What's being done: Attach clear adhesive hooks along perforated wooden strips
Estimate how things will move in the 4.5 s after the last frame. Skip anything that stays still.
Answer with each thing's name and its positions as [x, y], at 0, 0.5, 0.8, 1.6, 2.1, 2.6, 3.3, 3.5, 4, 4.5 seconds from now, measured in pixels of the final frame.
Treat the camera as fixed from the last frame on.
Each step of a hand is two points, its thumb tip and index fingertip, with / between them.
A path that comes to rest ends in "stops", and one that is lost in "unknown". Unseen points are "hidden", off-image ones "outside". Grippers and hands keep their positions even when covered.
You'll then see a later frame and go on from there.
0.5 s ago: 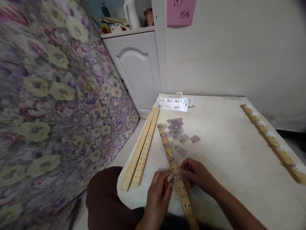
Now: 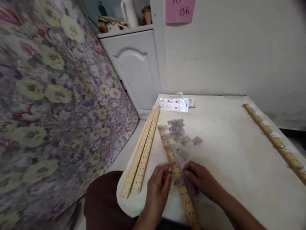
left hand: [170, 175]/[172, 171] [171, 168]/[172, 163] [170, 166]/[172, 162] [169, 165]/[171, 161] [170, 165]/[171, 162] [170, 166]/[170, 163] [167, 175]/[170, 164] [167, 177]/[171, 165] [168, 178]/[173, 166] [169, 178]/[174, 167]
right hand: [186, 172]/[187, 175] [184, 162]/[185, 161] [183, 162]/[184, 163] [183, 163]/[183, 163] [188, 157]/[186, 154] [189, 155]/[187, 156] [187, 161]/[184, 159] [187, 162]/[184, 161] stops

